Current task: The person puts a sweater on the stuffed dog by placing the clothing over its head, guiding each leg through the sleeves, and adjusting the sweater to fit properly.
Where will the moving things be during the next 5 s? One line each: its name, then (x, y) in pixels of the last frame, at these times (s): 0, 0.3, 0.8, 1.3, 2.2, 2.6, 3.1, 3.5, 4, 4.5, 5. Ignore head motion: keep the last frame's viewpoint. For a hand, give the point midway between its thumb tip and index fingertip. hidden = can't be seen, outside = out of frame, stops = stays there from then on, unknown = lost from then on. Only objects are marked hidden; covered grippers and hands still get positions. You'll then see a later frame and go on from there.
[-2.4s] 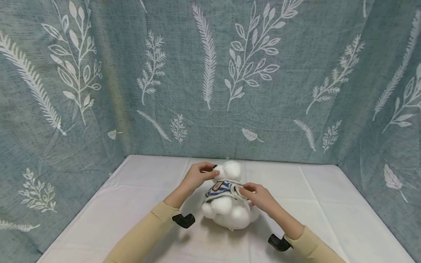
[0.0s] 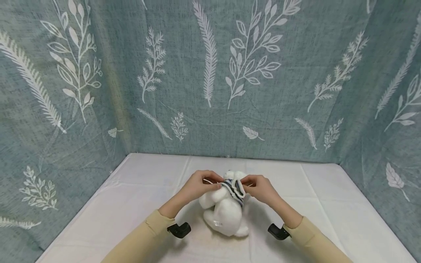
blue and white striped sweater: (233, 190) (232, 190) (227, 189) (226, 189) (226, 191) stops
left hand: (214, 181) (214, 183) (201, 188) (199, 185) (204, 190) (195, 193) (201, 188) (205, 188) stops
right hand: (230, 182) (227, 179) (229, 176) (226, 177) (224, 177) (222, 179) (224, 172) (222, 182) (222, 185) (220, 189) (218, 190)

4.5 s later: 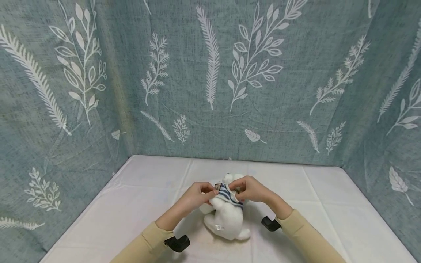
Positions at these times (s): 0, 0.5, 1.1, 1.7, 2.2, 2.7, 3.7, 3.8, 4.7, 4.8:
blue and white striped sweater: (228, 195) (227, 196) (227, 196) (225, 199) (222, 204) (223, 202) stops
left hand: (210, 190) (210, 190) (211, 192) (200, 205) (197, 213) (209, 196) (212, 195) (212, 195) (208, 204) (208, 204)

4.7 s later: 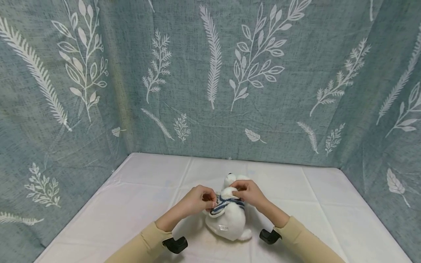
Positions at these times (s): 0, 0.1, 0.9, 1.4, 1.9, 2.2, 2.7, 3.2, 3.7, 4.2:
white stuffed dog: (230, 208) (229, 209) (230, 209) (230, 208) (229, 207) (230, 208) (230, 208) (225, 203) (231, 201) (237, 204)
blue and white striped sweater: (225, 204) (225, 204) (225, 206) (226, 206) (225, 205) (226, 206) (227, 206) (223, 198) (235, 196) (240, 190)
left hand: (208, 202) (208, 203) (209, 208) (209, 201) (201, 188) (204, 195) (208, 198) (210, 189) (220, 188) (229, 195)
right hand: (221, 189) (222, 189) (223, 189) (221, 188) (229, 184) (230, 188) (231, 189) (232, 185) (233, 196) (240, 198)

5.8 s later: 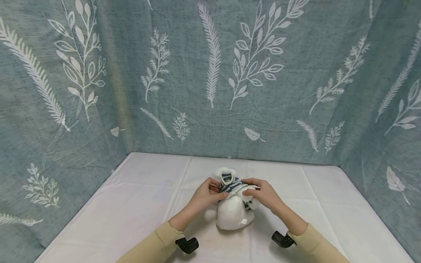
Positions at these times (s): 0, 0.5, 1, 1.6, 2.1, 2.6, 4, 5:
left hand: (215, 188) (215, 188) (210, 182) (212, 184) (211, 184) (214, 178) (225, 185) (225, 186)
right hand: (232, 184) (234, 180) (235, 182) (236, 185) (244, 191) (242, 188) (239, 185) (229, 186)

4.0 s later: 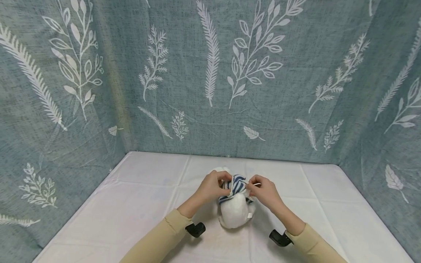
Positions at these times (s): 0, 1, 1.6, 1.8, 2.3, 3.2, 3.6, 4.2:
blue and white striped sweater: (236, 186) (235, 187) (238, 188) (239, 188) (240, 189) (241, 189) (241, 189) (234, 196)
right hand: (238, 184) (228, 185) (233, 188) (236, 188) (235, 188) (233, 187) (236, 190) (237, 191)

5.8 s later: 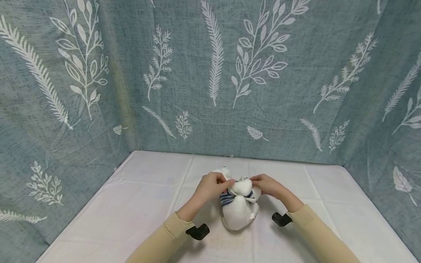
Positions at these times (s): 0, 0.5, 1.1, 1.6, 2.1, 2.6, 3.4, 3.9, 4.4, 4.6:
white stuffed dog: (236, 199) (238, 200) (239, 196) (239, 189) (240, 176) (239, 177) (239, 189) stops
blue and white striped sweater: (231, 196) (233, 198) (241, 198) (245, 191) (241, 186) (239, 192) (238, 209) stops
left hand: (222, 183) (223, 184) (223, 179) (224, 177) (223, 177) (221, 181) (218, 193) (216, 193) (227, 167) (234, 171)
right hand: (239, 180) (237, 188) (239, 184) (240, 178) (241, 175) (240, 180) (240, 194) (242, 194) (237, 168) (234, 168)

